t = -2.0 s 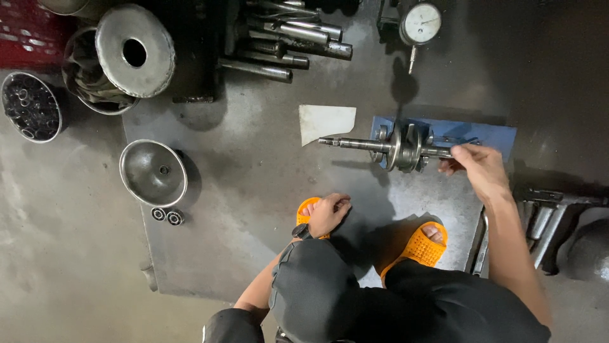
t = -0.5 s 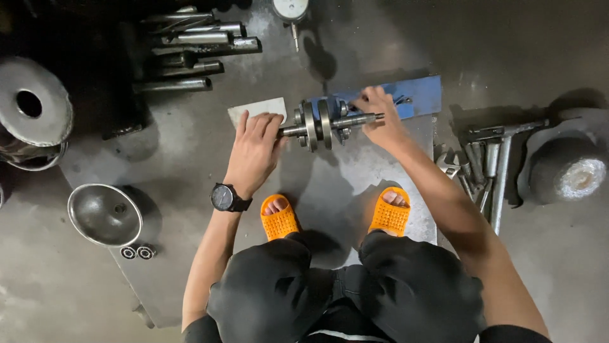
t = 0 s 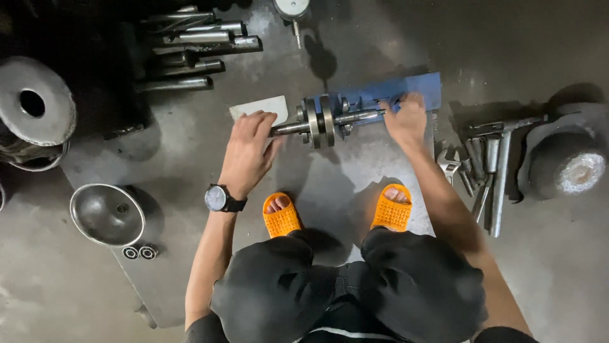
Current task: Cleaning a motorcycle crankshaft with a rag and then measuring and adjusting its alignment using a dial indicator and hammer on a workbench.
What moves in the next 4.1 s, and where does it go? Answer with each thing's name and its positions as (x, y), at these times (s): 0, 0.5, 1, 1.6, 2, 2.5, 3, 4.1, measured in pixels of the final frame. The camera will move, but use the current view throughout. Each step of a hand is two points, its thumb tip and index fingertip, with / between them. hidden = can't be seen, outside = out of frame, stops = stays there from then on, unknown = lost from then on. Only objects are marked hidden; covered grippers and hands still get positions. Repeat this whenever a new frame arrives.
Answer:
left hand: (282, 139)/(275, 116) (285, 135)/(284, 124) (285, 135)/(285, 124) (287, 136)/(286, 124) (287, 135)/(287, 123) (286, 135)/(286, 124) (284, 134)/(287, 122) (302, 202)/(307, 195)
right hand: (382, 104)/(400, 102) (354, 127)/(347, 91) (355, 115)/(345, 90) (380, 89)/(396, 88) (374, 114)/(372, 95) (345, 117)/(339, 86) (340, 120)/(339, 98) (340, 118)/(336, 94)

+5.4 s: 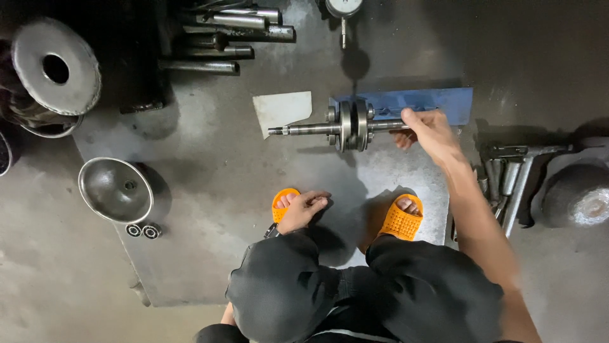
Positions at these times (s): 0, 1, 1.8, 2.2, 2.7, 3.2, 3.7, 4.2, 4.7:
right hand: (403, 110)/(395, 132) (388, 136)/(395, 110) (400, 115)/(395, 127) (391, 136)/(399, 111) (392, 131)/(396, 124) (403, 117)/(398, 133) (398, 129)/(396, 112) (395, 131)/(401, 118) (409, 113)/(401, 130)

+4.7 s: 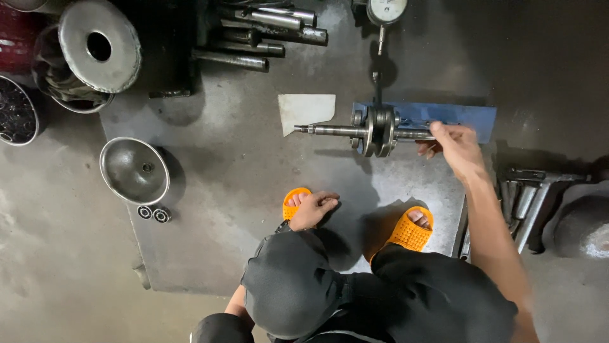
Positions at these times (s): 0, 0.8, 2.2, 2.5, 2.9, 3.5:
left hand: (336, 200)/(338, 196) (338, 201)/(340, 196) (325, 178)/(326, 178) (314, 169)/(317, 169) (279, 105)/(280, 101) (275, 65)/(279, 43)
right hand: (434, 124)/(424, 140) (434, 123)/(436, 119) (444, 137)/(448, 119) (444, 142)/(450, 116) (446, 136)/(457, 126) (419, 195)/(422, 190)

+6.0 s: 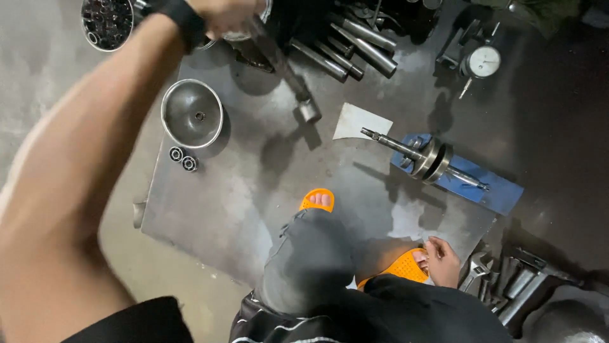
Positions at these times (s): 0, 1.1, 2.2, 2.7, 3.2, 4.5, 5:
metal hammer: (288, 78) (279, 120) stops
shiny steel pipe: (366, 50) (366, 50) (366, 50) (366, 50) (366, 50) (357, 37) outside
left hand: (253, 11)/(261, 17) (339, 65)/(349, 48) unknown
right hand: (430, 244)/(429, 242) (414, 250)/(415, 248) (472, 259)/(471, 251) (461, 340)/(458, 307) (479, 252)/(471, 259) (423, 239)/(422, 238) (418, 238)/(420, 236)

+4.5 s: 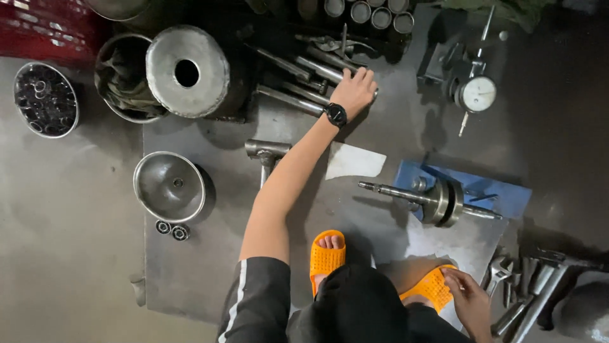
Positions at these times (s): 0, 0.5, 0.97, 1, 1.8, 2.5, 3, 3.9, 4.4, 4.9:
dial indicator on magnetic base: (478, 93) (478, 93) (478, 93) (478, 93) (464, 102) (460, 102) (438, 120) (394, 148) stops
shiny steel pipe: (328, 72) (312, 52) (293, 47) (302, 52) stops
left hand: (365, 88)/(367, 84) (311, 57)/(325, 41) (328, 71)/(335, 55) (342, 71)/(347, 61) (424, 82)/(435, 91) (431, 93)/(435, 46) (419, 95)/(429, 58) (382, 122)/(376, 99) (370, 120)/(370, 131) (404, 120)/(411, 122)
right hand: (447, 277)/(446, 273) (441, 273)/(441, 268) (440, 276)/(441, 270) (441, 277)/(441, 270) (446, 282)/(445, 277) (444, 280)/(444, 272) (445, 280)/(444, 271) (435, 274)/(433, 264) (435, 268)/(433, 263) (504, 241)/(494, 238)

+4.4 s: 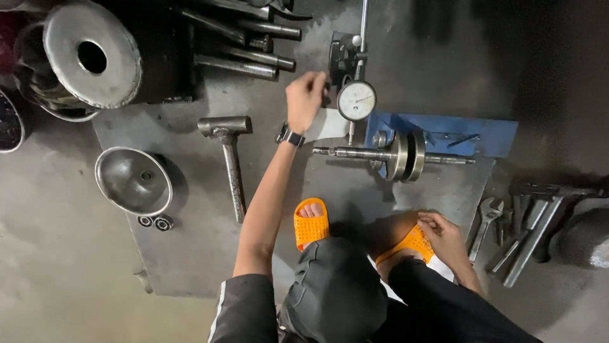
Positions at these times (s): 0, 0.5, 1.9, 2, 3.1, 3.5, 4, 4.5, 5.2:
left hand: (327, 72)/(330, 85) (362, 66)/(371, 66) (339, 72)/(346, 75) (344, 74)/(344, 86) (331, 78)/(340, 29) (331, 76)/(340, 30) (336, 73)/(339, 31) (335, 75)/(339, 31) (343, 73)/(338, 30)
right hand: (418, 222)/(418, 216) (486, 186)/(475, 185) (489, 153)/(472, 152) (490, 153)/(473, 153) (470, 154)/(459, 165) (468, 152)/(456, 173) (461, 157)/(451, 175) (455, 166)/(451, 167) (455, 168)/(452, 165)

